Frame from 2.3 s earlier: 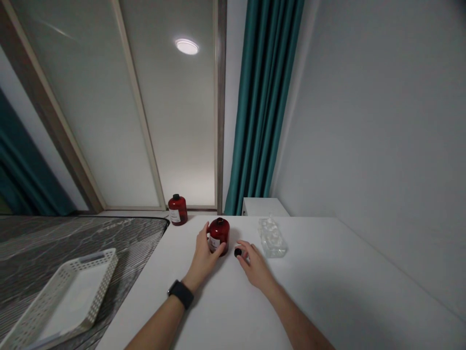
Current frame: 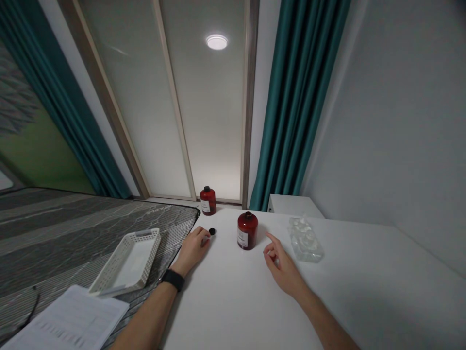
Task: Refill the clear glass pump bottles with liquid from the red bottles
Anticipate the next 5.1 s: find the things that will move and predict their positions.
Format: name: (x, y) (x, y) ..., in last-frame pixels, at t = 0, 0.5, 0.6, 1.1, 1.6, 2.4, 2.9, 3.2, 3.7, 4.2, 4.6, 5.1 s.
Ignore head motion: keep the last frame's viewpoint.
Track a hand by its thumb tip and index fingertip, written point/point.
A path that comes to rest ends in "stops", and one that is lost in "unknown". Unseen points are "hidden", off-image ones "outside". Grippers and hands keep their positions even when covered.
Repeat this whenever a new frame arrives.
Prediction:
square clear glass bottle: (309, 250) (309, 250) (309, 250) (309, 250) (291, 252) (261, 270) (257, 266) (257, 266) (261, 268) stops
clear pump head with tube: (308, 235) (308, 235) (308, 235) (308, 235) (294, 236) (261, 256) (257, 253) (257, 254) (261, 255) stops
left hand: (207, 239)/(210, 239) (226, 243)/(230, 244) (236, 243)/(241, 242) (236, 238)/(238, 232) (243, 243)/(246, 247) (262, 265)/(265, 256) (262, 259)/(261, 260) (262, 259)/(256, 259) (260, 272)/(256, 258) stops
right hand: (267, 254)/(265, 234) (268, 254)/(261, 241) (272, 253)/(264, 241) (322, 238)/(317, 231) (304, 238)/(296, 240) (266, 260)/(260, 244) (257, 279)/(257, 244) (256, 281)/(256, 244) (269, 259)/(265, 241) (275, 250)/(268, 237) (273, 251)/(267, 237) (272, 255)/(266, 238)

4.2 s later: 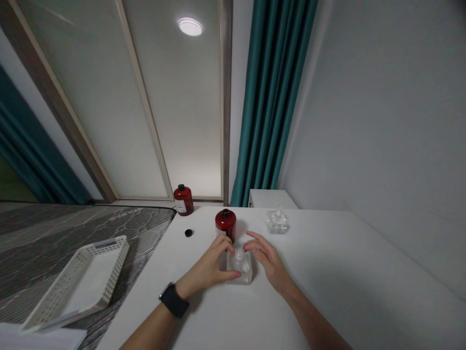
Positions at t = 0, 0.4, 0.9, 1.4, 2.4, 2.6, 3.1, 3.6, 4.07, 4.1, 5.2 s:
clear pump head with tube: (240, 254) (239, 254) (239, 255) (241, 253) (240, 253) (241, 253) (244, 246) (256, 239) (258, 238) (259, 238) (263, 237)
right hand: (251, 247)/(245, 234) (250, 248)/(244, 234) (249, 252)/(243, 235) (250, 269)/(239, 240) (243, 262)/(242, 236) (245, 263)/(242, 235) (243, 255)/(242, 235) (254, 245)/(255, 231) (256, 241)/(259, 231) (256, 241)/(260, 231) (258, 239)/(264, 233)

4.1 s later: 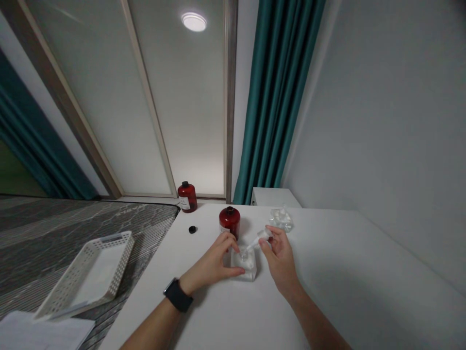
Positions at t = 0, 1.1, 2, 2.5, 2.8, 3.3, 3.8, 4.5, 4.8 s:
clear pump head with tube: (264, 235) (268, 235) (277, 231) (278, 231) (273, 235) (273, 235) (273, 235) (273, 234) (279, 239)
left hand: (243, 271)/(237, 256) (241, 272)/(237, 256) (240, 269)/(238, 255) (240, 268)/(238, 255) (240, 268)/(238, 255) (240, 268)/(238, 255) (240, 267)/(239, 254) (240, 268)/(238, 255) (224, 235)/(224, 238)
right hand: (260, 238)/(264, 229) (263, 237)/(268, 231) (273, 229)/(275, 227) (275, 228)/(275, 223) (268, 238)/(266, 226) (271, 240)/(270, 227) (274, 240)/(271, 233) (275, 238)/(269, 232) (256, 250)/(252, 234)

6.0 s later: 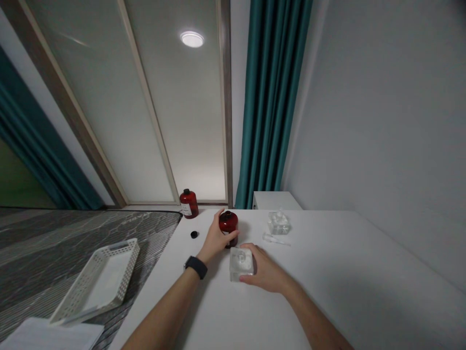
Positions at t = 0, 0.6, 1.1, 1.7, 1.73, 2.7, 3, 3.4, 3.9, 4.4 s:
red bottle with white label: (229, 227) (215, 235) (217, 242) (219, 242) (219, 242) (224, 245) stops
square clear glass bottle: hidden (243, 261) (251, 248) stops
left hand: (236, 231)/(224, 209) (221, 235)/(210, 214) (224, 244)/(213, 222) (226, 249)/(217, 225) (226, 249)/(217, 225) (233, 254)/(225, 230) (236, 259)/(225, 233) (234, 254)/(225, 231) (230, 259)/(224, 227) (231, 260)/(226, 230)

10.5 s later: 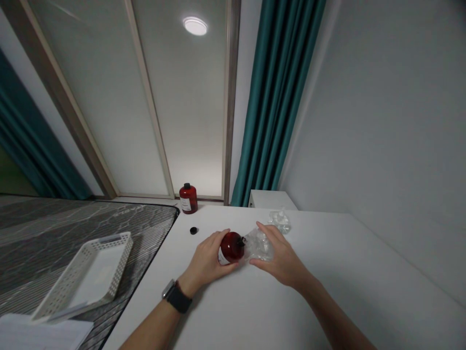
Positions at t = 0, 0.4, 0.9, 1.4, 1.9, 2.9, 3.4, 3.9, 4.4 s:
right hand: (252, 258)/(254, 223) (251, 257)/(253, 222) (251, 257)/(252, 221) (251, 256)/(251, 220) (251, 256)/(251, 219) (251, 255)/(249, 218) (250, 255)/(248, 217) stops

